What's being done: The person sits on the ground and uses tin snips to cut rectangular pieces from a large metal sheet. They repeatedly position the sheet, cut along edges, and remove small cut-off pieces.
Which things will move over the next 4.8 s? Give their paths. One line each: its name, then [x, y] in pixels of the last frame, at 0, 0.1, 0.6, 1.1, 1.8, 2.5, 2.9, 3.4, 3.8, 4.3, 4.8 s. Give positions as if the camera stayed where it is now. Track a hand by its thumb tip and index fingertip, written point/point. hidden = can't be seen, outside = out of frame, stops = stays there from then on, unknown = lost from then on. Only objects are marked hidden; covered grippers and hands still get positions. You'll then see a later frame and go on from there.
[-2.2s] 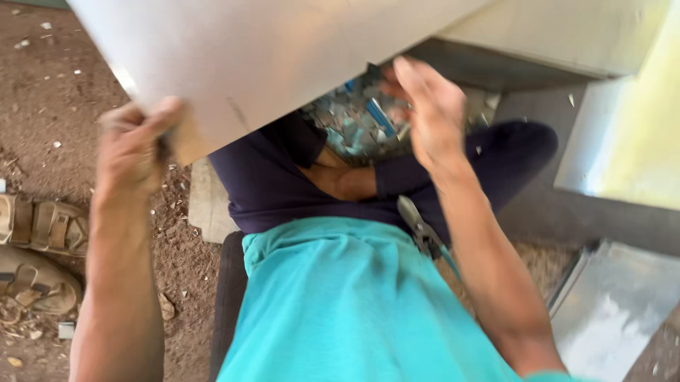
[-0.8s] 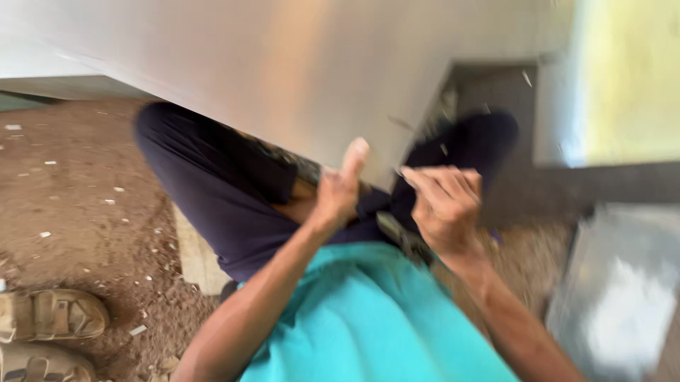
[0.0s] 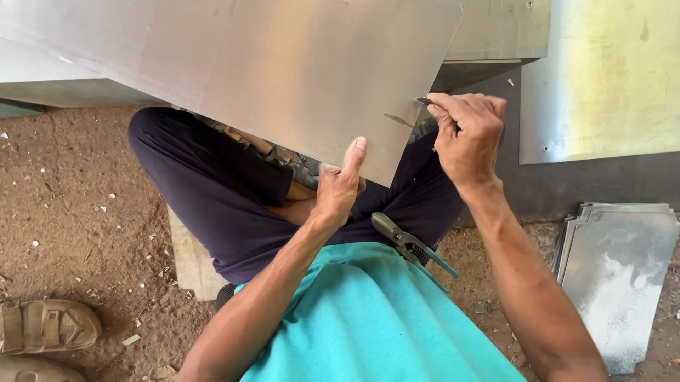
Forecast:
large silver metal sheet with ring mark: [276, 64] [280, 70] [264, 59] [314, 65] [329, 78] [318, 91] [250, 99] [235, 84] [225, 87] [213, 84] [208, 72]
tin snips with teal handles: [407, 242] [407, 242] [407, 242] [493, 237] [434, 182] [417, 207] [370, 194] [293, 172] [293, 172] [269, 161] [290, 159]
small dark notched metal gauge: [425, 102] [417, 108] [412, 190] stops
small rectangular metal offcut: hidden hidden hidden hidden hidden hidden hidden hidden hidden [231, 152] [220, 162]
left hand: [360, 139]/[364, 164] [361, 142]/[361, 175] [299, 121]/[307, 132] [421, 113]/[423, 115] [432, 117]/[434, 122] [407, 126]/[411, 128] [192, 148]/[200, 152] [233, 164]/[237, 161] [234, 164]/[239, 167] [244, 167]/[247, 174] [225, 174]/[213, 168]
right hand: [432, 111]/[433, 104] [424, 119]/[417, 114] [444, 271]/[446, 242] [448, 269]/[443, 255] [418, 241]/[403, 214] [414, 260]/[415, 255] [402, 231]/[396, 225] [343, 210]/[321, 197] [336, 198]/[330, 197] [319, 187]/[320, 183] [337, 186]/[338, 181]

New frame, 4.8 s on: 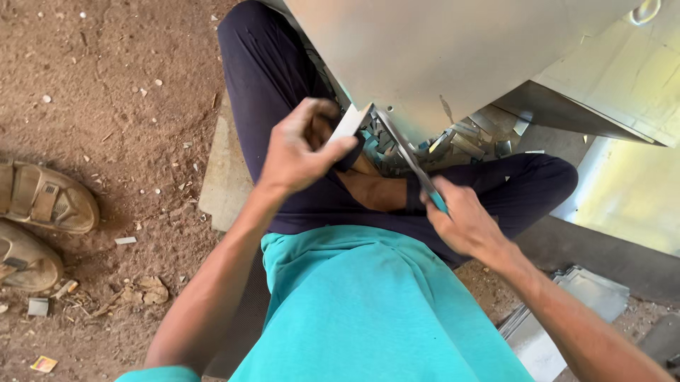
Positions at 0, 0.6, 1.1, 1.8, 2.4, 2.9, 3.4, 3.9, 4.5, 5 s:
large silver metal sheet with ring mark: [441, 51] [441, 51] [412, 65] [391, 88] [387, 78] [381, 79] [396, 73] [483, 126] [480, 120] [439, 112]
tin snips with teal handles: [412, 161] [492, 188] [437, 184] [406, 160] [399, 161] [397, 158] [421, 182] [503, 238] [491, 228] [466, 217]
small rectangular metal offcut: [348, 124] [349, 147] hidden hidden hidden hidden hidden hidden hidden hidden
left hand: [347, 140]/[336, 125] [373, 155]/[372, 141] [329, 159]/[336, 152] [305, 167]/[312, 142] [288, 148]/[284, 119] [298, 157]/[289, 123] [334, 117]/[335, 129] [544, 201]/[538, 202] [530, 196]/[523, 195] [457, 175]/[453, 171]
right hand: [433, 207]/[431, 202] [486, 233]/[478, 225] [461, 233]/[438, 212] [447, 203]/[429, 192] [442, 210]/[412, 193] [437, 202]/[420, 190] [445, 228]/[423, 212] [463, 275]/[460, 243] [467, 260]/[460, 248] [471, 247]/[465, 241]

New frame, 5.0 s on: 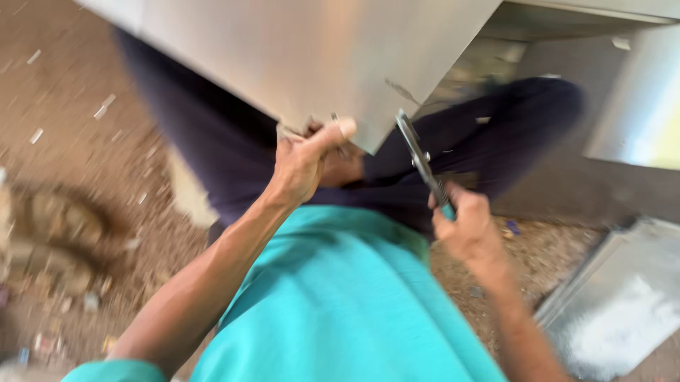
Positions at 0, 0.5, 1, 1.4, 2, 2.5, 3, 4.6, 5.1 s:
large silver metal sheet with ring mark: [308, 53] [313, 54] [325, 8] outside outside outside outside outside outside
large shiny yellowish metal sheet: [640, 101] [640, 101] [640, 101] [640, 101] [640, 101] [640, 101] [640, 101] outside outside
tin snips with teal handles: [423, 164] [392, 147] [412, 201] [411, 225] stops
left hand: [355, 120]/[355, 116] [311, 119]/[306, 131] [348, 103]/[347, 100] [231, 59]/[252, 52] [386, 59]/outside outside [330, 67]/[337, 93] outside unknown
right hand: [435, 198]/[431, 193] [416, 187]/[410, 183] [421, 242]/[422, 241] [427, 205]/[433, 183] [374, 144]/[358, 139] [546, 161]/[533, 155] [594, 209]/[591, 210] outside [592, 322]/[585, 316]

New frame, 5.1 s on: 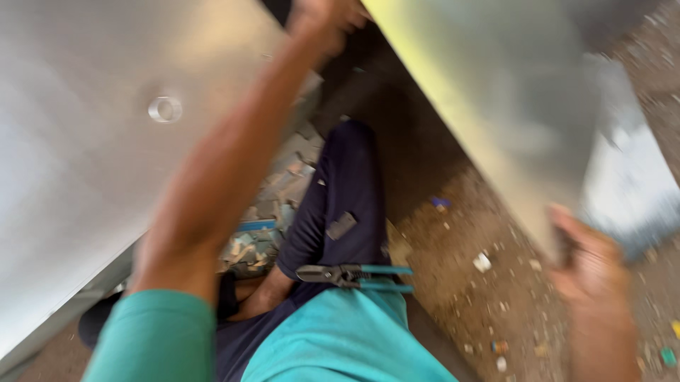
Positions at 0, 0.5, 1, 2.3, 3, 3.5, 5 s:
large shiny yellowish metal sheet: [499, 101] [430, 154] [196, 194] [113, 243] [182, 191] [177, 191] [176, 197]
small dark notched metal gauge: [341, 226] [341, 226] hidden [341, 214] [357, 169] [272, 195] [313, 165]
right hand: [561, 219]/[556, 218] [553, 232]/[546, 244] [478, 209]/[483, 202] [341, 199]/[336, 189] [349, 173]/[352, 159] [278, 170]/[279, 167] [302, 163]/[304, 159]

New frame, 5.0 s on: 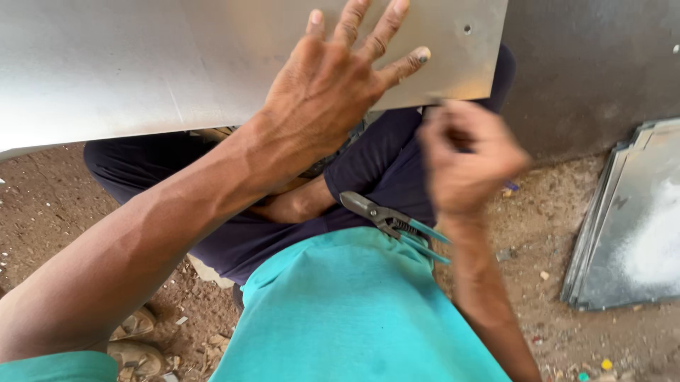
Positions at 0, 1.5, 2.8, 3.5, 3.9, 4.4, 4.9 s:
large shiny yellowish metal sheet: [223, 62] [200, 131] [224, 114] [243, 108] [243, 102] [223, 79] [247, 54]
tin snips with teal handles: [390, 221] [450, 220] [379, 182] [382, 177] [377, 168] [381, 140] [409, 170]
small dark notched metal gauge: [433, 104] [427, 145] stops
left hand: [363, 94]/[424, 54] [180, 190]/[188, 172] [262, 142]/[281, 139] [326, 122]/[338, 116] [326, 129]/[336, 126] [335, 135]/[344, 137] [372, 95]/[378, 89]
right hand: [433, 99]/[438, 95] [442, 246]/[439, 235] [369, 243]/[355, 214] [358, 229]/[350, 223] [343, 212]/[344, 210] [346, 199]/[341, 193] [378, 219]/[366, 184]

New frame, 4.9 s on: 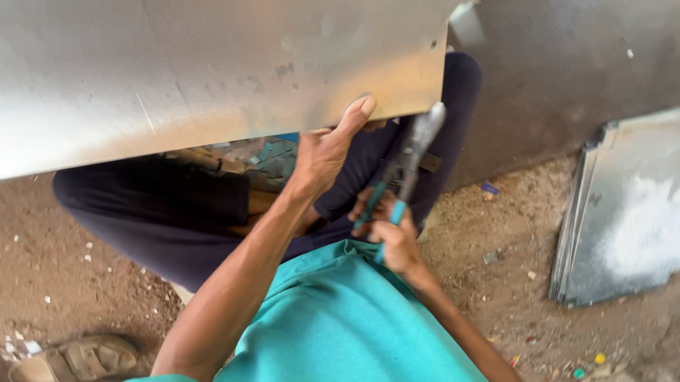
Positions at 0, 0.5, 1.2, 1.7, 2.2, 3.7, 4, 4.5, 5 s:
large shiny yellowish metal sheet: [234, 69] [236, 69] [224, 79] [253, 92] [254, 75] [200, 88] [185, 87] [213, 86] [217, 96]
tin snips with teal handles: [405, 175] [397, 154] [384, 173] [351, 175] [322, 168] [392, 210] [424, 190] [391, 176] [391, 170]
small bluish metal strip: [465, 23] [465, 23] [465, 23] [465, 23] [465, 23] [372, 86] hidden hidden hidden
left hand: [367, 106]/[371, 98] [397, 101]/[392, 94] [374, 94]/[377, 101] [247, 194]/[232, 169] [231, 194]/[208, 158] [324, 145]/[307, 133] [233, 172]/[242, 152] [345, 125]/[373, 123] [349, 125]/[367, 117]
right hand: [379, 227]/[364, 193] [361, 213]/[351, 193] [362, 233]/[352, 217] [389, 219]/[372, 200] [361, 201]/[357, 195] [411, 249]/[412, 244] [421, 244]/[411, 237] [373, 238]/[365, 218] [375, 224]/[372, 221]

